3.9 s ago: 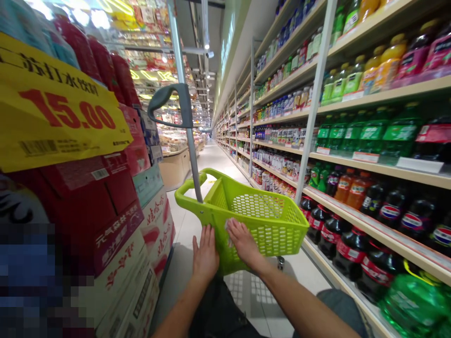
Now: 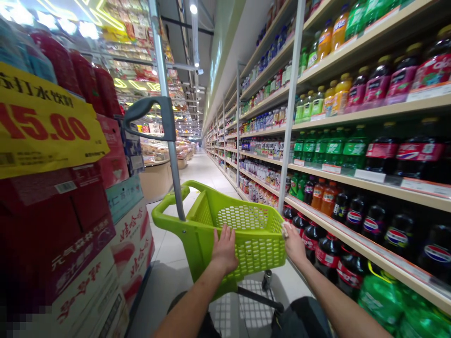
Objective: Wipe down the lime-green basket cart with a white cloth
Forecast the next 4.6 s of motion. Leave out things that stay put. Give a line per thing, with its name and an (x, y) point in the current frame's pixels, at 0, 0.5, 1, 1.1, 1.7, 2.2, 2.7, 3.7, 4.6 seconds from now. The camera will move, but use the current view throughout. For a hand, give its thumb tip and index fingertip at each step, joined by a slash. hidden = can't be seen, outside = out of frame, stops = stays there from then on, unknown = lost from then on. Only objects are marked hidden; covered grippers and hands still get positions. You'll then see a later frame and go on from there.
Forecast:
white cloth: (285, 229) (272, 229) (270, 230) (264, 231) (232, 231) (234, 229) (249, 229) (225, 227) (216, 220)
left hand: (236, 258)/(233, 230) (236, 258)/(232, 230) (236, 258)/(232, 230) (237, 258)/(233, 230) (213, 246)/(213, 224) (216, 247)/(215, 223) (216, 247)/(215, 224) (212, 245)/(215, 224) (187, 233)/(196, 215)
right hand: (283, 234)/(274, 224) (273, 235)/(265, 227) (270, 236)/(262, 228) (264, 236)/(256, 227) (243, 239)/(232, 226) (244, 237)/(233, 225) (258, 238)/(248, 226) (235, 235)/(226, 223) (223, 227)/(215, 215)

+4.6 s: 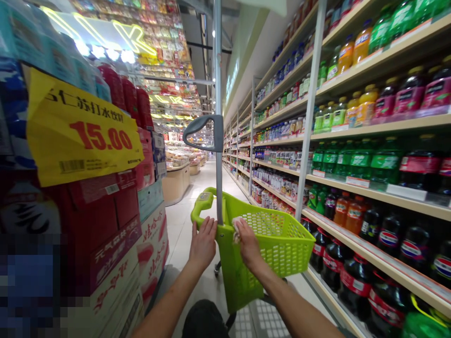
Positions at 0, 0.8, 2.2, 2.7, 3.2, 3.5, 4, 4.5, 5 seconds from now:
lime-green basket cart: (254, 244) (257, 243) (252, 246) (255, 242) (255, 245) (258, 244) (259, 240) (257, 237) (257, 236)
white cloth: (237, 228) (233, 269) (223, 189) (224, 189) (227, 189) (232, 196) (246, 221) (262, 224) (276, 228)
right hand: (243, 235)/(236, 223) (236, 273)/(225, 264) (234, 195)/(218, 188) (234, 200)/(219, 193) (237, 200)/(222, 193) (242, 206)/(227, 199) (255, 231)/(243, 223) (268, 237)/(260, 222) (281, 241)/(277, 223)

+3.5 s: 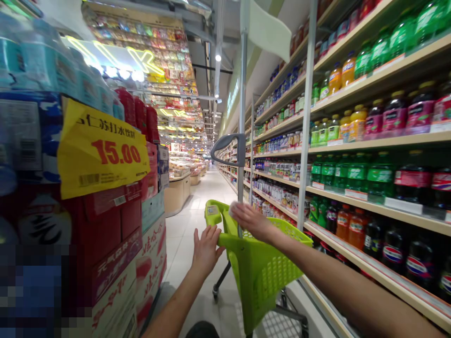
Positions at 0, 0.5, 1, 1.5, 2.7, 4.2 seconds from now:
lime-green basket cart: (259, 257) (261, 253) (259, 250) (259, 249) (262, 249) (265, 251)
white cloth: (233, 208) (248, 233) (263, 236) (277, 241) (295, 229) (243, 229)
left hand: (221, 244)/(222, 231) (237, 247)/(235, 233) (248, 245)/(243, 231) (261, 246)/(258, 233) (257, 249)/(257, 226) (233, 237)/(242, 225)
right hand: (243, 218)/(229, 211) (257, 243)/(244, 235) (269, 250)/(261, 235) (282, 254)/(277, 236) (299, 239)/(287, 223) (293, 238)/(286, 234)

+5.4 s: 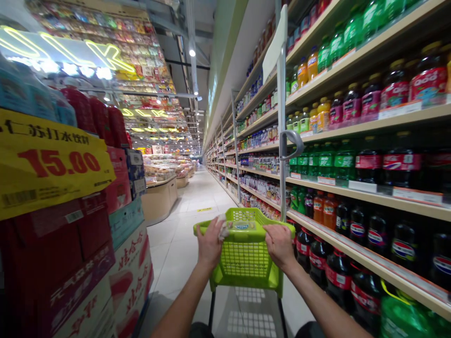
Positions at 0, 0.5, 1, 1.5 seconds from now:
white cloth: (223, 227) (252, 231) (260, 230) (246, 230)
left hand: (217, 235)/(222, 221) (244, 239)/(251, 226) (249, 236)/(255, 224) (236, 238)/(242, 224)

